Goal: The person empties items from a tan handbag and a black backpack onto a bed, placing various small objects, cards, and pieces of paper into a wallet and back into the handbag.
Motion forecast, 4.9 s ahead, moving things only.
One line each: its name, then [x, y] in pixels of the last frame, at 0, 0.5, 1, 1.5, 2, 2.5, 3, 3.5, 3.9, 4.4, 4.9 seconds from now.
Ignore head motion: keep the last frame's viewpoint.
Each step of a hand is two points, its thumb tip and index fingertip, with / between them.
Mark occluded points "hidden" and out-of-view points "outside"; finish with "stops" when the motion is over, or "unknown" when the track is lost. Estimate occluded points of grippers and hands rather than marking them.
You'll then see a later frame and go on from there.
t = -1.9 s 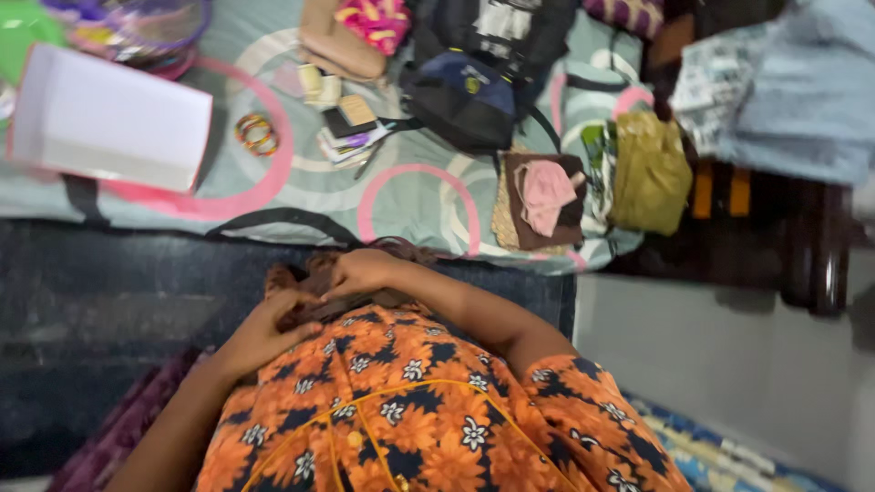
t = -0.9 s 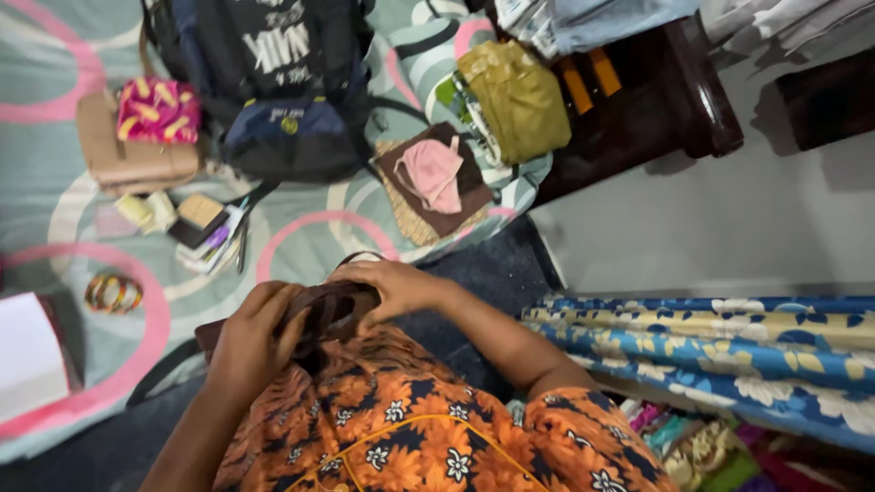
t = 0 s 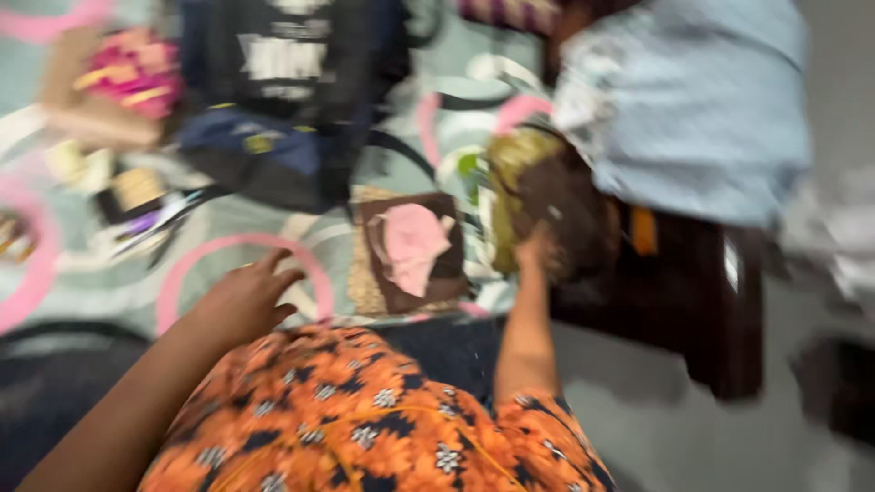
dark brown handbag: [565, 212] [504, 203] stops
pink and yellow patterned cloth: [133, 72] [133, 72] [133, 72] [111, 67] [121, 182] [34, 110] stops
tan handbag: [89, 102] [89, 102] [89, 102] [89, 102] [99, 97] outside hidden hidden outside outside outside
left hand: [290, 313]/[302, 274] [249, 290]/[255, 264] [70, 267]/[68, 250] [72, 157]/[49, 137] [88, 95]/[89, 92] outside unknown
right hand: [511, 241]/[546, 217] [242, 294]/[231, 272] [207, 176]/[204, 145] [178, 132]/[180, 94] [197, 256]/[177, 230] [182, 209]/[175, 189] unknown

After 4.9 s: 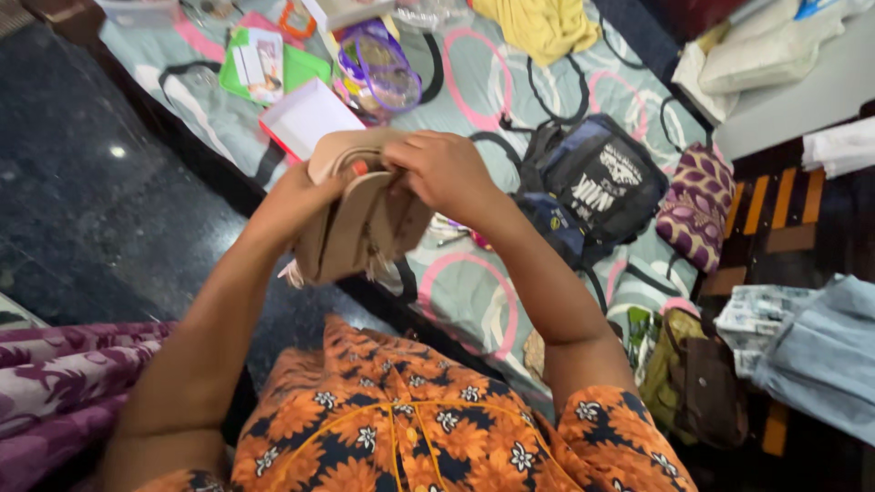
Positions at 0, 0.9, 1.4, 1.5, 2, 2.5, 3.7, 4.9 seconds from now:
tan handbag: [362, 208] [361, 238] [356, 287] [359, 289] [308, 252] [384, 323] [386, 284] [386, 275]
tan paper card: [420, 279] [420, 279] [420, 279] [420, 279] [420, 279] [420, 279] [427, 244] [422, 249]
left hand: [350, 169]/[350, 170] [305, 213]/[306, 212] [329, 245]/[326, 248] [326, 246]/[319, 252] [344, 295]/[345, 273] [358, 289]/[362, 278] [354, 289]/[352, 282] [372, 290]/[364, 272]
right hand: [406, 178]/[398, 163] [406, 189]/[408, 203] [454, 287]/[461, 298] [450, 318]/[457, 321] [366, 337]/[347, 295] [383, 340]/[376, 323] [413, 256]/[434, 240] [429, 258]/[423, 256]

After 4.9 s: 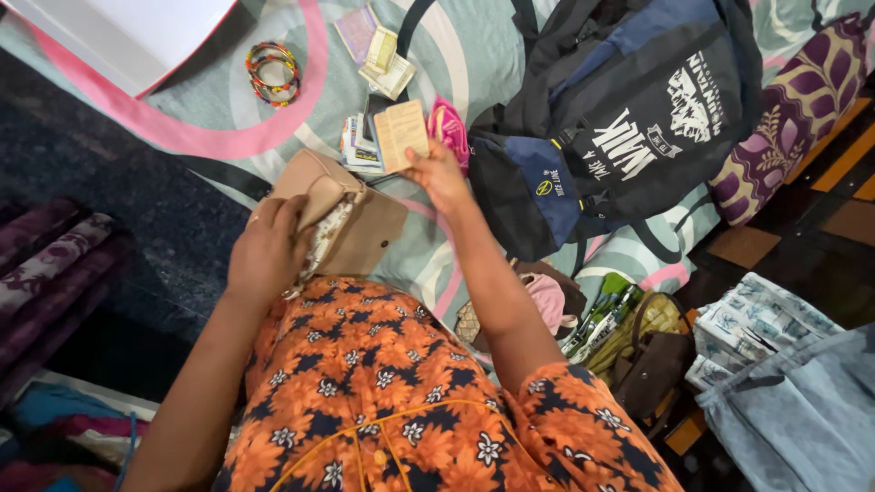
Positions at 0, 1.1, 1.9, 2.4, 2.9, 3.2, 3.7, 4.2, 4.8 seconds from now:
tan handbag: [332, 219] [247, 209] stops
black wallet: [377, 109] [377, 109] [377, 109] [394, 116] [310, 237] [302, 295] [299, 328] [269, 344] [289, 366]
tan paper card: [402, 135] [374, 196] [298, 228] [252, 234] [309, 252] [309, 290] hidden hidden hidden
left hand: [312, 229]/[303, 199] [334, 203]/[330, 202] [303, 210]/[310, 198] [262, 209]/[272, 206] [275, 183]/[323, 170] [243, 204]/[333, 195] [272, 218]/[321, 211] [219, 216]/[306, 198] [245, 212]/[334, 211]
right hand: [409, 151]/[402, 143] [381, 195]/[377, 183] [360, 179]/[362, 157] [410, 132]/[416, 121] [344, 206]/[343, 164] [356, 212]/[342, 184] [342, 239]/[346, 209] [318, 283]/[323, 250] [361, 190]/[349, 181]

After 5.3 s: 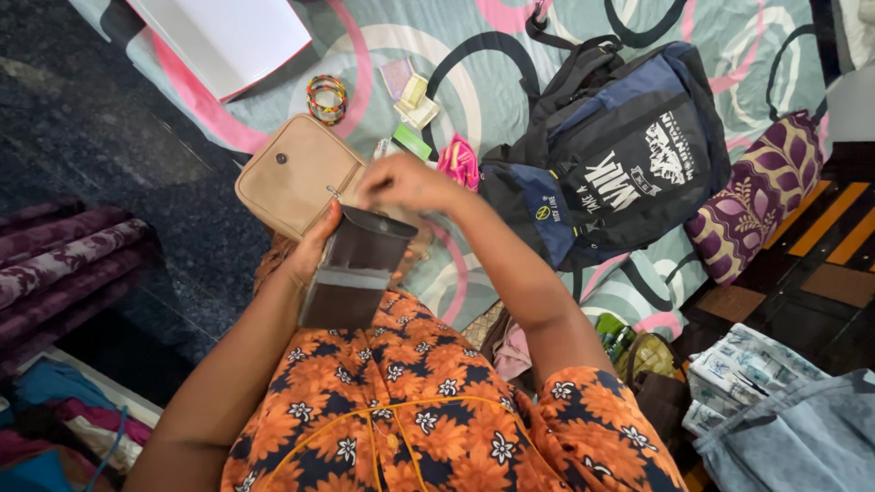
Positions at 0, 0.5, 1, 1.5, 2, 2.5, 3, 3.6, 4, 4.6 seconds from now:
black wallet: [354, 268] [336, 236] [321, 216] [318, 212] [318, 210] [306, 204] [300, 204] [304, 226] [314, 233] [323, 239]
turquoise bank card: hidden [365, 247] [355, 238] [348, 231] [344, 214] [336, 205] [317, 209] [317, 222] [316, 220] [322, 236]
left hand: [332, 197]/[377, 216] [260, 171]/[340, 155] [243, 183]/[300, 142] [239, 185]/[283, 142] [243, 186]/[281, 140] [235, 184]/[265, 138] [217, 179]/[266, 131] [241, 185]/[290, 159] [277, 194]/[295, 172] [272, 186]/[318, 160]
right hand: [372, 210]/[360, 203] [394, 264]/[393, 255] [369, 275]/[362, 261] [363, 282]/[355, 256] [345, 244]/[338, 233] [328, 231]/[325, 224] [321, 249]/[306, 228] [328, 242]/[324, 226] [332, 239]/[328, 221] [332, 253]/[325, 224]

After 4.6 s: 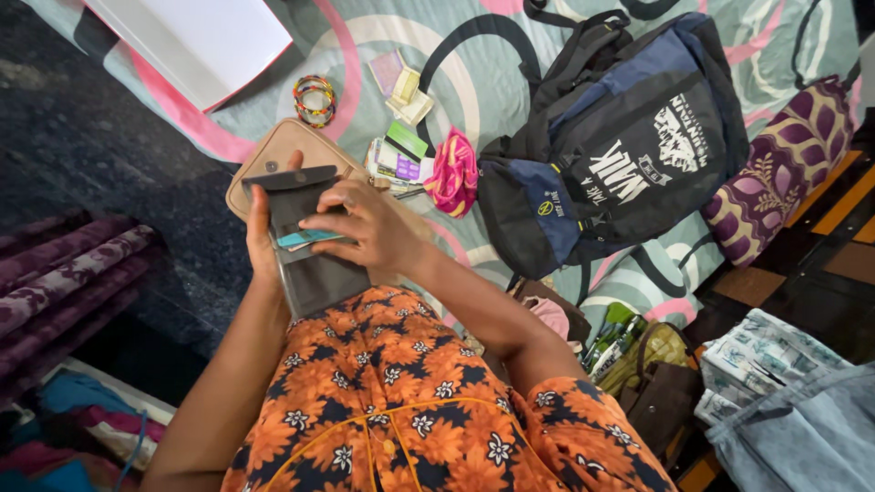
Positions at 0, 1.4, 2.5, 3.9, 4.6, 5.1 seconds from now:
black wallet: [309, 241] [294, 263] [316, 244] [309, 230] [310, 228] [320, 240]
green card with black stripe: [406, 139] hidden [316, 238] [303, 229] hidden hidden
left hand: [251, 189]/[300, 158] [245, 216]/[276, 202] [243, 206]/[285, 176] [265, 232]/[308, 216] [320, 230]/[318, 224] [332, 242]/[324, 234]
right hand: [318, 254]/[308, 226] [410, 143]/[410, 143] [329, 254]/[326, 246] [350, 197]/[351, 190] [333, 226]/[336, 209] [340, 238]/[332, 238]

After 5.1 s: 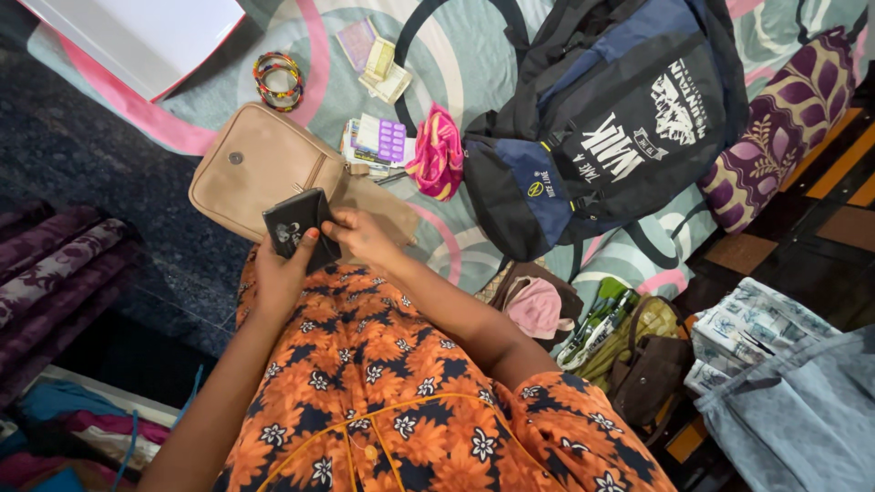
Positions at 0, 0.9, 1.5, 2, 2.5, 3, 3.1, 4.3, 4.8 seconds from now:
tan handbag: [280, 178] [275, 183] [316, 198] [303, 196] [306, 197] [338, 222] [337, 215] [318, 208] [298, 218]
black wallet: [302, 230] [377, 220] [342, 220] [325, 219] [431, 113] [426, 95] stops
purple pill strip: [391, 141] [391, 141] [391, 141] [391, 141] [391, 141] [397, 147] [396, 147] [441, 136] [409, 118]
small white paper slip: [368, 133] [368, 133] [368, 133] [368, 133] [368, 133] [379, 139] [380, 140] [444, 154] [347, 200]
left hand: [313, 233]/[305, 225] [308, 224]/[293, 193] [318, 229]/[319, 201] [304, 227]/[304, 199] [282, 213]/[280, 187] [295, 244]/[307, 222] [292, 240]/[304, 218] [268, 205]/[273, 188] [266, 200]/[269, 179]
right hand: [324, 226]/[315, 226] [388, 223]/[385, 220] [339, 220]/[350, 224] [317, 214]/[335, 211] [439, 136]/[439, 133] [392, 170]/[402, 126] [391, 173]/[401, 125] [460, 128]/[458, 146] [378, 198]/[374, 192]

